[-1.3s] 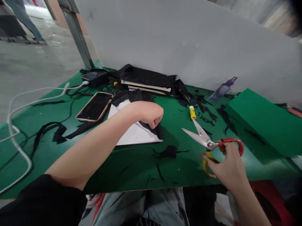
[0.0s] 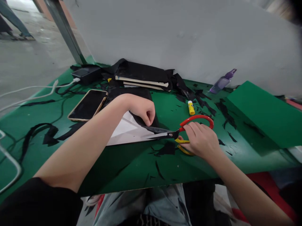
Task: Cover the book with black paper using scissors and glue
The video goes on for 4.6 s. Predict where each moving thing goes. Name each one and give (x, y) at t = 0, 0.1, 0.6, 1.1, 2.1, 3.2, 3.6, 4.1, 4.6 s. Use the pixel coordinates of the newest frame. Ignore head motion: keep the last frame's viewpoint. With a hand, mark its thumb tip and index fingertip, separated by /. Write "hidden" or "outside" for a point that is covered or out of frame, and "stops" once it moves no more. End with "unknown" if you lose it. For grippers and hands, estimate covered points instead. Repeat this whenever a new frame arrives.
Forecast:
red and yellow scissors: (174, 134) (173, 133) (171, 132) (172, 132) (171, 131) (190, 146) (211, 145) (210, 152) (214, 151)
black paper with white underside: (132, 122) (132, 122) (132, 122) (132, 122) (132, 122) (132, 120) (134, 110) (136, 115) (134, 115)
left hand: (149, 125)/(149, 126) (149, 125)/(149, 126) (149, 124)/(149, 126) (149, 125)/(149, 126) (149, 125)/(149, 126) (150, 124)/(149, 127) (144, 130)/(141, 134) (124, 130)/(129, 130) (110, 139)/(125, 135)
right hand: (183, 135)/(185, 129) (182, 133)/(184, 128) (179, 131)/(183, 128) (181, 130)/(184, 127) (182, 129)/(185, 129) (201, 141)/(201, 142) (216, 149)/(221, 149) (215, 154)/(222, 156) (220, 157)/(225, 154)

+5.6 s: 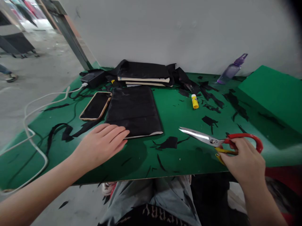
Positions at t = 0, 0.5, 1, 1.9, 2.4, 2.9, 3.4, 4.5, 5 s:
red and yellow scissors: (215, 143) (210, 130) (207, 126) stops
black paper with white underside: (134, 112) (132, 112) (132, 112) (131, 111) (131, 111) (129, 111) (138, 106) (143, 109) (142, 109)
left hand: (124, 141)/(129, 133) (142, 134)/(142, 133) (132, 133)/(140, 130) (124, 129)/(129, 127) (119, 135)/(124, 127) (103, 121)/(105, 120) (141, 85)/(139, 86) (147, 114)/(151, 107) (148, 116)/(153, 109)
right hand: (221, 147)/(226, 144) (212, 139)/(219, 132) (209, 134)/(217, 127) (150, 137)/(148, 125) (148, 134)/(145, 128) (151, 127)/(148, 125) (151, 123)/(151, 118) (155, 121)/(160, 125) (161, 122)/(162, 128)

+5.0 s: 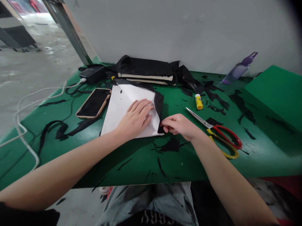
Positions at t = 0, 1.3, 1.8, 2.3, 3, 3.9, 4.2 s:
red and yellow scissors: (210, 127) (210, 127) (210, 127) (222, 123) (192, 156) (179, 160) (182, 162)
black paper with white underside: (143, 109) (141, 108) (139, 106) (136, 106) stops
left hand: (150, 116)/(154, 108) (151, 123)/(149, 110) (150, 124)/(148, 110) (149, 123)/(146, 112) (147, 123)/(146, 113) (142, 122)/(143, 116) (143, 121)/(145, 114)
right hand: (163, 123)/(164, 130) (222, 131)/(221, 128) (220, 140)/(221, 132) (214, 143)/(223, 133) (191, 173)/(199, 162) (179, 181)/(185, 167) (182, 183)/(189, 169)

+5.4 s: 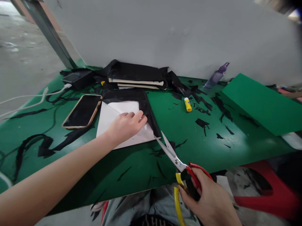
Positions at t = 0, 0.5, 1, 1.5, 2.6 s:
red and yellow scissors: (179, 165) (180, 166) (187, 164) (182, 167) (171, 161)
left hand: (136, 117)/(140, 120) (137, 118)/(148, 116) (140, 118)/(147, 118) unknown
right hand: (182, 185)/(189, 173) (185, 186)/(190, 172) (191, 184)/(195, 170) (186, 187)/(191, 171) (173, 178)/(182, 164)

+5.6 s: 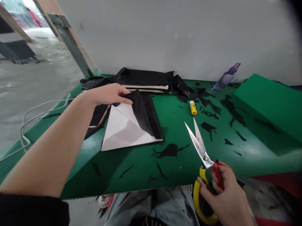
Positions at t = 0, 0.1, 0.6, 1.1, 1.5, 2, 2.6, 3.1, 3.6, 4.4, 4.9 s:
red and yellow scissors: (207, 162) (204, 161) (199, 157) (197, 152) (200, 142) (200, 139) (207, 145) (202, 156) (181, 162) (174, 158) (173, 155)
left hand: (132, 102)/(127, 104) (136, 100)/(131, 102) (143, 101)/(138, 101) unknown
right hand: (198, 177)/(211, 170) (194, 174)/(208, 168) (193, 170)/(205, 160) (185, 160)/(198, 156) (193, 151)/(207, 152) (196, 148)/(209, 147) (201, 154)/(214, 154) (197, 169)/(207, 165) (178, 174)/(190, 172) (171, 168)/(184, 165) (170, 165)/(183, 165)

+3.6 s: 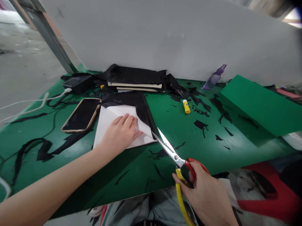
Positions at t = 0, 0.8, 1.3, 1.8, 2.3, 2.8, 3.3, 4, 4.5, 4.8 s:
red and yellow scissors: (179, 161) (171, 158) (170, 155) (169, 153) (168, 152) (168, 152) (168, 151) stops
left hand: (141, 132)/(139, 121) (141, 133)/(134, 126) (141, 133)/(134, 128) stops
right hand: (177, 174)/(188, 170) (169, 168)/(181, 164) (168, 166)/(180, 164) (166, 163)/(179, 161) (165, 161)/(178, 159) (165, 161)/(178, 158) (165, 162)/(178, 160) (166, 160)/(179, 162) (166, 162)/(179, 163) (168, 164)/(180, 158)

